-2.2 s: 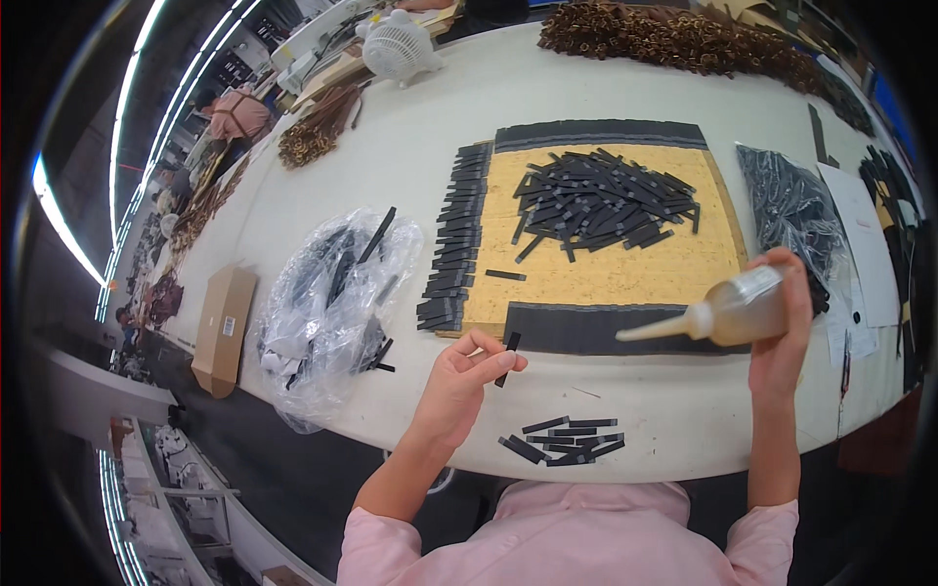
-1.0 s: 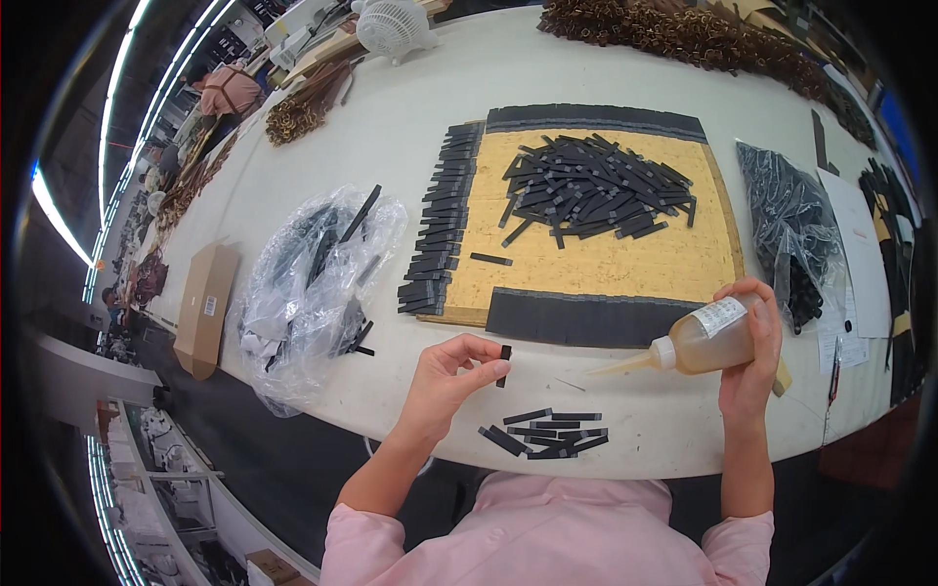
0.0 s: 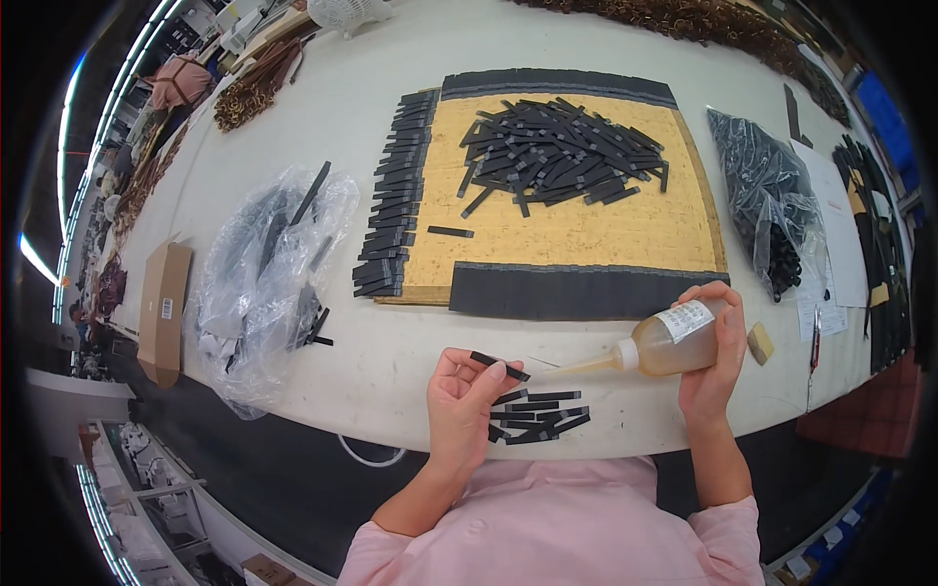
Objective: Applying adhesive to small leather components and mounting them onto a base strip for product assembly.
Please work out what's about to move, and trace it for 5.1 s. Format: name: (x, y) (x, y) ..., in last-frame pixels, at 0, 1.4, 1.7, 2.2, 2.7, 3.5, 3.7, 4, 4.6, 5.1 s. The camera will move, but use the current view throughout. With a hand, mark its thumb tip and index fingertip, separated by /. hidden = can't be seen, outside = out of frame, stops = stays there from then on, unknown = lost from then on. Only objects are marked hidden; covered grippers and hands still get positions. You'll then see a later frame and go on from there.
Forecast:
squeeze bottle of amber glue: (674, 340) (658, 350) (654, 346) (724, 294) (701, 311) (695, 319) (694, 322) (702, 319) (823, 349) (813, 388)
small black leather strip: (500, 366) (506, 369) (505, 365) (376, 334) (419, 322) (418, 305) (432, 294) (434, 295) (556, 362) (573, 369)
left hand: (499, 366)/(486, 359) (503, 371)/(493, 365) (502, 368)/(490, 359) (390, 334)/(365, 337) (428, 326)/(416, 330) (420, 301)/(398, 291) (432, 290)/(413, 278) (436, 292)/(414, 275) (557, 359)/(542, 324) (573, 372)/(559, 333)
right hand: (730, 307)/(705, 290) (706, 315)/(685, 302) (700, 310)/(679, 301) (778, 260)/(751, 242) (751, 270)/(724, 253) (748, 276)/(716, 266) (751, 278)/(718, 267) (763, 277)/(727, 259) (846, 358)/(826, 328) (808, 388)/(829, 374)

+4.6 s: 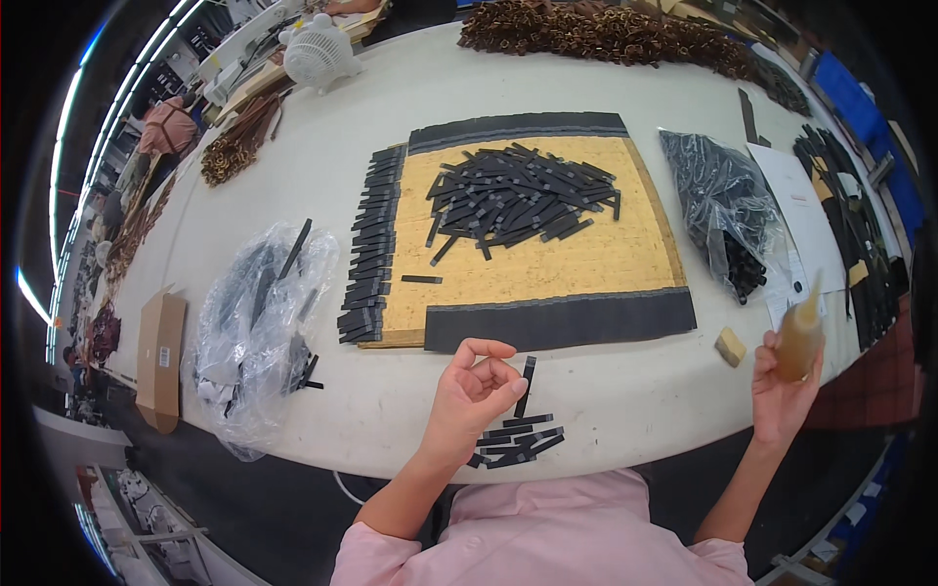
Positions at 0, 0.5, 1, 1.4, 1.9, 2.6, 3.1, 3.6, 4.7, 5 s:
squeeze bottle of amber glue: (799, 340) (799, 380) (782, 372) stops
small black leather strip: (525, 387) (541, 393) (557, 395) (563, 387) (564, 381) (536, 389) (535, 390) (536, 393) (518, 396) (520, 398)
left hand: (524, 384)/(509, 355) (541, 395)/(525, 361) (555, 396)/(533, 353) (558, 390)/(535, 349) (386, 377)/(402, 398) (535, 381)/(533, 380) (531, 378)/(532, 381) (458, 379)/(462, 391) (515, 386)/(513, 390) (513, 385)/(514, 390)
right hand: (823, 344)/(797, 320) (791, 381)/(812, 363) (674, 404)/(686, 387) (568, 397)/(586, 370) (565, 392)/(593, 365) (542, 396)/(566, 368) (540, 397)/(564, 371) (538, 405)/(563, 375) (523, 407)/(544, 379) (524, 409)/(543, 380)

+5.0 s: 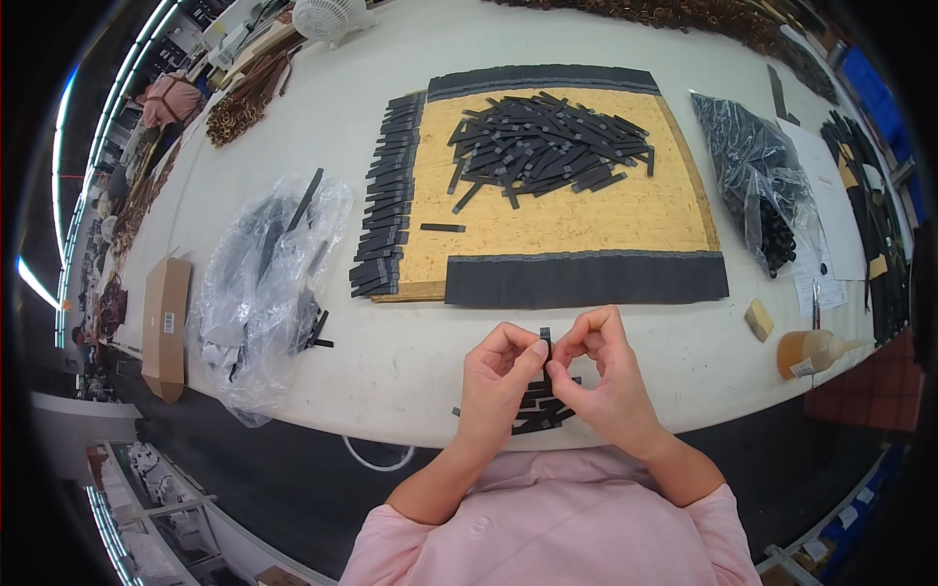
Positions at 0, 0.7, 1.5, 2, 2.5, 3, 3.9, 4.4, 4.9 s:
small black leather strip: (547, 359) (537, 362) (538, 356) (540, 355) (544, 356) (543, 360) (534, 360) (531, 360) (522, 366)
left hand: (539, 345)/(541, 350) (514, 354)/(522, 349) (535, 342)/(535, 347) (535, 342)/(535, 347) (539, 345)/(540, 348) (531, 346)/(540, 350) (527, 354)/(531, 346) (521, 349)/(526, 348) (511, 356)/(518, 355)
right hand: (550, 372)/(574, 341) (543, 372)/(568, 339) (543, 362)/(566, 337) (541, 363)/(564, 339) (547, 365)/(568, 341) (545, 368)/(566, 341) (536, 369)/(558, 342) (535, 367)/(556, 342) (526, 370)/(548, 344)

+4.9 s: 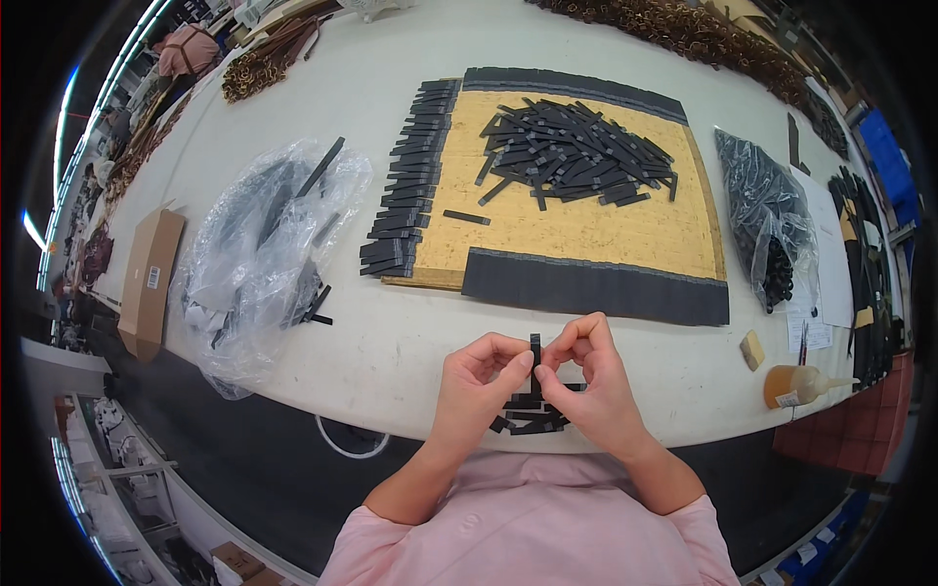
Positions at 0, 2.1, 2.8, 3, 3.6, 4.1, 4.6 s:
squeeze bottle of amber glue: (791, 385) (791, 385) (791, 385) (791, 385) (791, 385) (811, 384) (778, 273)
small black leather strip: (535, 366) (448, 271) (454, 273) (455, 274) hidden hidden hidden
small black leather strip: hidden (505, 382) (505, 382) (505, 382) (505, 382) (498, 389) (499, 329)
left hand: (524, 355)/(530, 355) (443, 271)/(433, 274) (452, 267)/(440, 272) (453, 268)/(438, 273) (486, 401)/(492, 375) (485, 386)/(492, 379) (498, 341)/(498, 325)
right hand: (539, 371)/(565, 347) (638, 357)/(657, 347) (632, 367)/(651, 354) (634, 367)/(650, 355) (826, 426)/(833, 408) (810, 380)/(823, 374) (781, 322)/(769, 238)

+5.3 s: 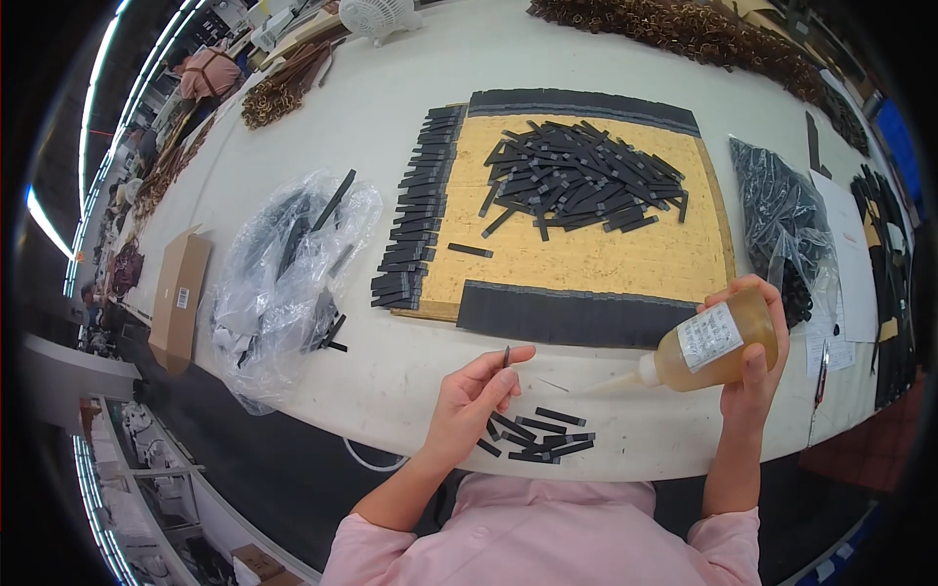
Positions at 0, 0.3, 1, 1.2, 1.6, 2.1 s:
squeeze bottle of amber glue: (714, 343) (706, 354) (708, 365) (706, 361) stops
small black leather strip: (507, 362) (503, 390) (547, 376) stops
left hand: (510, 374)/(527, 355) (501, 385)/(515, 377) (551, 378)/(544, 380) (551, 376)/(549, 377) (549, 375)/(548, 377) (548, 375)/(541, 381)
right hand: (758, 352)/(738, 277) (749, 358)/(741, 279) (746, 354)/(737, 328) stops

